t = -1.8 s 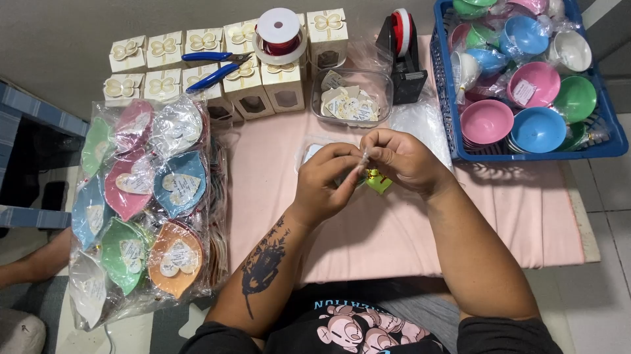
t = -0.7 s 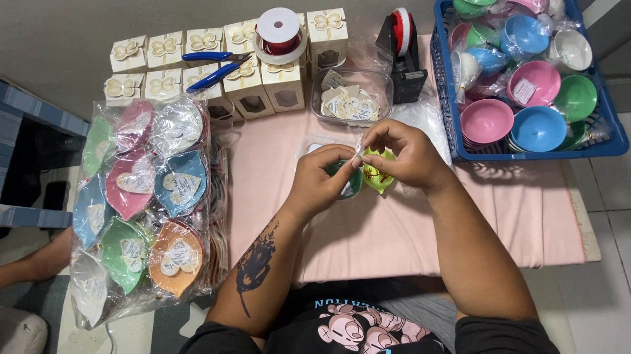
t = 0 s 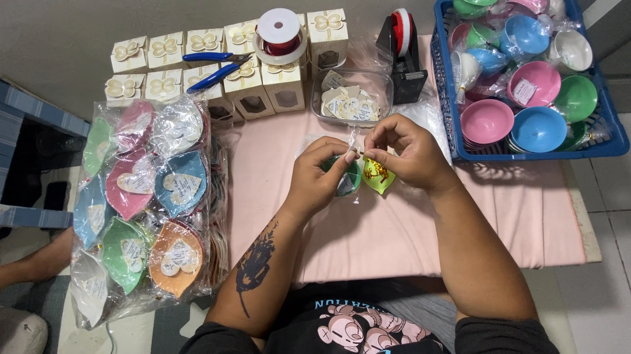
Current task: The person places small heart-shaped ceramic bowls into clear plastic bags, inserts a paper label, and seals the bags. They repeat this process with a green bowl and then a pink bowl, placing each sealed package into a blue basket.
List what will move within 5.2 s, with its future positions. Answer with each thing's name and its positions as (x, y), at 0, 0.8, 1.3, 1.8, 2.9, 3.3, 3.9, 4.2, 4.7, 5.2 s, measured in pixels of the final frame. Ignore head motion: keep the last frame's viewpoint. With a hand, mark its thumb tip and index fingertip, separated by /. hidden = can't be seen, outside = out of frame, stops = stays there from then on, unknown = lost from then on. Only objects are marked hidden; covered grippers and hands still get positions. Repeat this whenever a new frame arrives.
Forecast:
right hand: (368, 156)/(373, 140) (364, 163)/(362, 151) (360, 157)/(362, 145) (357, 155)/(357, 146) (357, 149)/(364, 145) (359, 153)/(365, 150) (363, 149)/(364, 143) (363, 152)/(365, 145) (359, 155)/(359, 135) (358, 155)/(360, 134)

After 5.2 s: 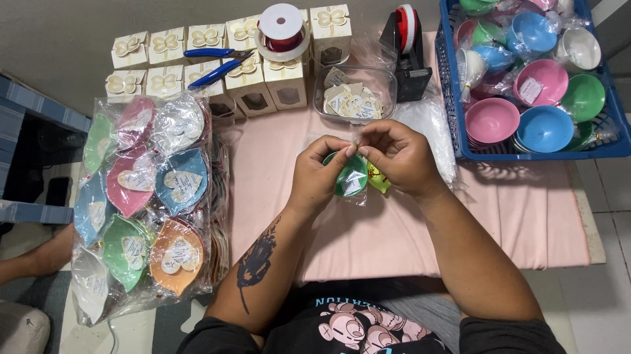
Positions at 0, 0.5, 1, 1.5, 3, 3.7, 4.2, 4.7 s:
green bowl in clear plastic bag: (351, 175) (351, 170) (340, 162) (341, 161) (352, 169) stops
left hand: (356, 149)/(354, 145) (350, 146)/(351, 145) (333, 140)/(333, 139) (337, 142)/(337, 143) (353, 150)/(352, 142) (350, 147)/(351, 146) (351, 149)/(349, 152) (356, 152)/(356, 151)
right hand: (362, 153)/(363, 132) (358, 144)/(363, 134) (344, 152)/(339, 140) (347, 153)/(338, 137) (360, 150)/(359, 149) (359, 148)/(360, 146) (361, 147)/(362, 149) (364, 147)/(366, 146)

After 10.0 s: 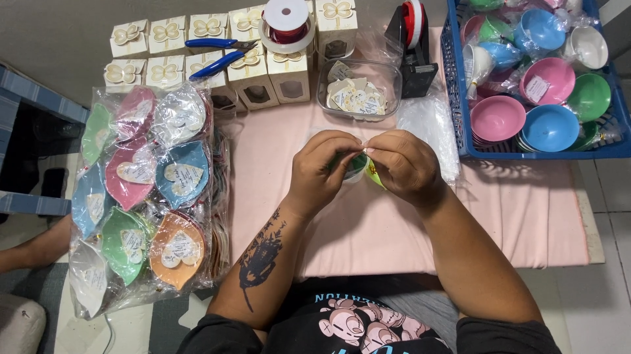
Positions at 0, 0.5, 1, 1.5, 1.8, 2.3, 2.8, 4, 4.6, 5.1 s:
green bowl in clear plastic bag: (355, 165) (355, 164) (352, 157) (353, 165) (356, 154) (355, 154) (356, 158) (353, 151) (384, 111) (573, 56)
left hand: (355, 148)/(360, 147) (353, 147)/(359, 146) (343, 140)/(347, 133) (336, 141)/(351, 140) (343, 146)/(348, 128) (338, 143)/(343, 129) (341, 147)/(346, 133) (326, 142)/(339, 124) (352, 168)/(351, 160) (358, 171)/(361, 163)
right hand: (369, 144)/(370, 152) (369, 145)/(366, 141) (376, 142)/(376, 142) (376, 152)/(381, 165) (381, 143)/(382, 160) (392, 129)/(383, 153) (393, 132)/(380, 153) (379, 142)/(377, 133) (409, 123)/(412, 121) (594, 95)/(613, 87)

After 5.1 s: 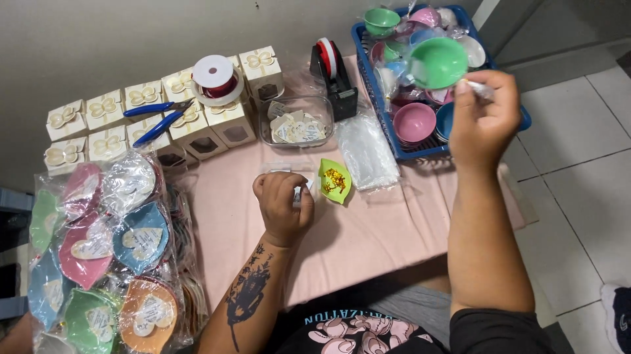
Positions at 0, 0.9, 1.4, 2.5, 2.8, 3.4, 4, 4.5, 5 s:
green bowl in clear plastic bag: (438, 63) (539, 92) (517, 98) (516, 110) stops
empty clear plastic bag: hidden hidden hidden (370, 152) (370, 152) (370, 152) (370, 150) (373, 156) (396, 178)
left hand: (305, 190)/(306, 182) (309, 186)/(310, 177) (309, 186)/(311, 177) (319, 187)/(322, 184) (321, 189)/(324, 185) (375, 211)/(379, 189) (371, 208)/(376, 186) (370, 210)/(374, 188) (369, 209)/(370, 188)
right hand: (462, 88)/(471, 80) (576, 102)/(575, 95) (536, 108)/(528, 104) (392, 184)/(393, 186) (392, 175)/(391, 181) (397, 175)/(391, 174) (394, 180)/(393, 182) (402, 178)/(401, 180) (445, 183)/(430, 188)

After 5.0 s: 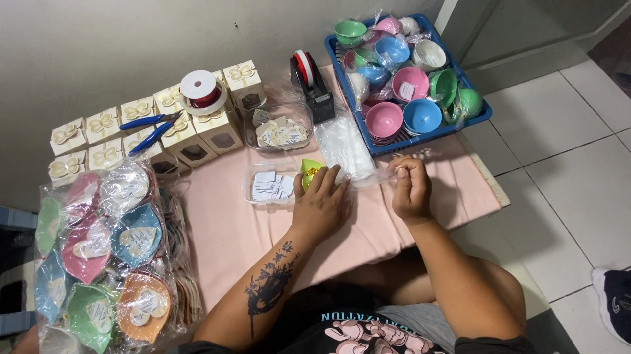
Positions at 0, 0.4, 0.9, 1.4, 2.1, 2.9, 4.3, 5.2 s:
empty clear plastic bag: (363, 167) (388, 184) (308, 136) (293, 137) (288, 141) (269, 161) (285, 161) (283, 163)
left hand: (346, 201)/(345, 182) (350, 204)/(349, 170) (270, 160)/(277, 162) (279, 159)/(267, 150) (256, 152)/(247, 166) (245, 158)/(259, 137) (268, 161)/(276, 151) (267, 159)/(277, 150)
right hand: (405, 168)/(395, 175) (440, 164)/(429, 167) (352, 102)/(328, 102) (315, 128)/(327, 119) (317, 127)/(315, 128) (283, 184)/(266, 173) (298, 189)/(292, 168) (392, 104)/(398, 98)

